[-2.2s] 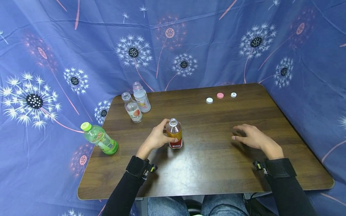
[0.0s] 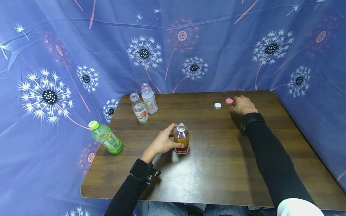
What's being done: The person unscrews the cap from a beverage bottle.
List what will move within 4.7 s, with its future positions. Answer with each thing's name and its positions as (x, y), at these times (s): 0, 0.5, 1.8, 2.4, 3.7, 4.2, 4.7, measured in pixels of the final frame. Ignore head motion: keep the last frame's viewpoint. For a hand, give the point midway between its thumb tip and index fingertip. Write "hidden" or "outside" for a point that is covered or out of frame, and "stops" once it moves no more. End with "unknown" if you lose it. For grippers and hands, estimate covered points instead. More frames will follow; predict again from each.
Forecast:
small white bottle cap: hidden hidden (243, 103) (240, 105) (192, 119) (180, 125) (179, 127)
right hand: (235, 103) (244, 105) (248, 103) (243, 105) (192, 121) (181, 127) (179, 129)

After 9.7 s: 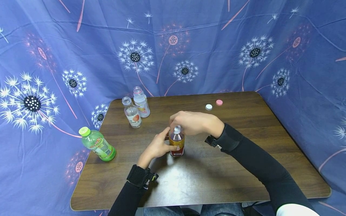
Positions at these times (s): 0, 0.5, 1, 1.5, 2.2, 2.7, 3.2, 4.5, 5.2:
tea bottle with yellow and red label: (177, 143) (177, 143) (177, 143) (177, 143) (177, 143) (177, 143) (177, 143) (177, 144) (163, 138)
small white bottle cap: (177, 128) (176, 127) (176, 128) (177, 129) (176, 128) (176, 128) (177, 129) (177, 129) (161, 122)
left hand: (178, 140) (178, 140) (179, 140) (178, 139) (178, 140) (179, 140) (179, 140) (179, 140) (164, 134)
right hand: (178, 134) (175, 133) (175, 133) (177, 135) (176, 133) (175, 135) (178, 133) (177, 133) (187, 128)

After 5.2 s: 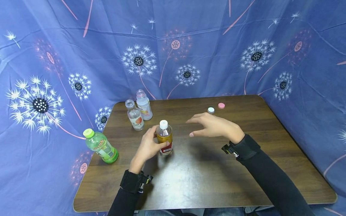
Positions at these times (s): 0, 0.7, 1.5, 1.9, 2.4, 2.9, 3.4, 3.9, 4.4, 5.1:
tea bottle with yellow and red label: (165, 139) (139, 126) (129, 125) (127, 123) (122, 122) stops
small white bottle cap: (163, 124) (128, 113) (117, 113) (112, 112) (106, 112) stops
left hand: (166, 136) (133, 125) (120, 124) (116, 122) (108, 123) (108, 121) (107, 112) (122, 109) (131, 111) (134, 117)
right hand: (189, 130) (211, 133) (219, 138) (220, 138) (223, 139) (223, 140) (222, 140) (222, 140) stops

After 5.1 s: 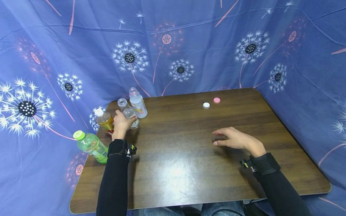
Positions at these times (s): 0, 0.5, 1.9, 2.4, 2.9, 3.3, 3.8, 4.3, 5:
clear bottle with peach label: (129, 114) (129, 114) (166, 125) (182, 135) (187, 141) stops
left hand: (127, 115) (128, 116) (167, 126) (185, 136) (190, 143) (194, 141) stops
right hand: (215, 139) (216, 139) (214, 138) (212, 137) (211, 136) (209, 131) (211, 112) (213, 106) (207, 106)

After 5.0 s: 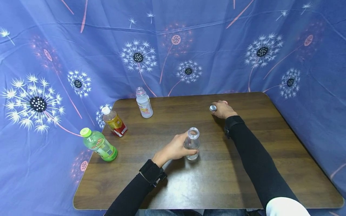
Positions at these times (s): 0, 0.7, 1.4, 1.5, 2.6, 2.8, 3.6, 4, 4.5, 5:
wide white bottle cap: (213, 108) (214, 110) (218, 112) (218, 113) (199, 127) (196, 130) (192, 135) (191, 135) (191, 133) (191, 136)
right hand: (214, 108) (215, 111) (218, 112) (218, 112) (200, 128) (196, 132) (190, 137) (192, 136) (191, 135) (194, 141)

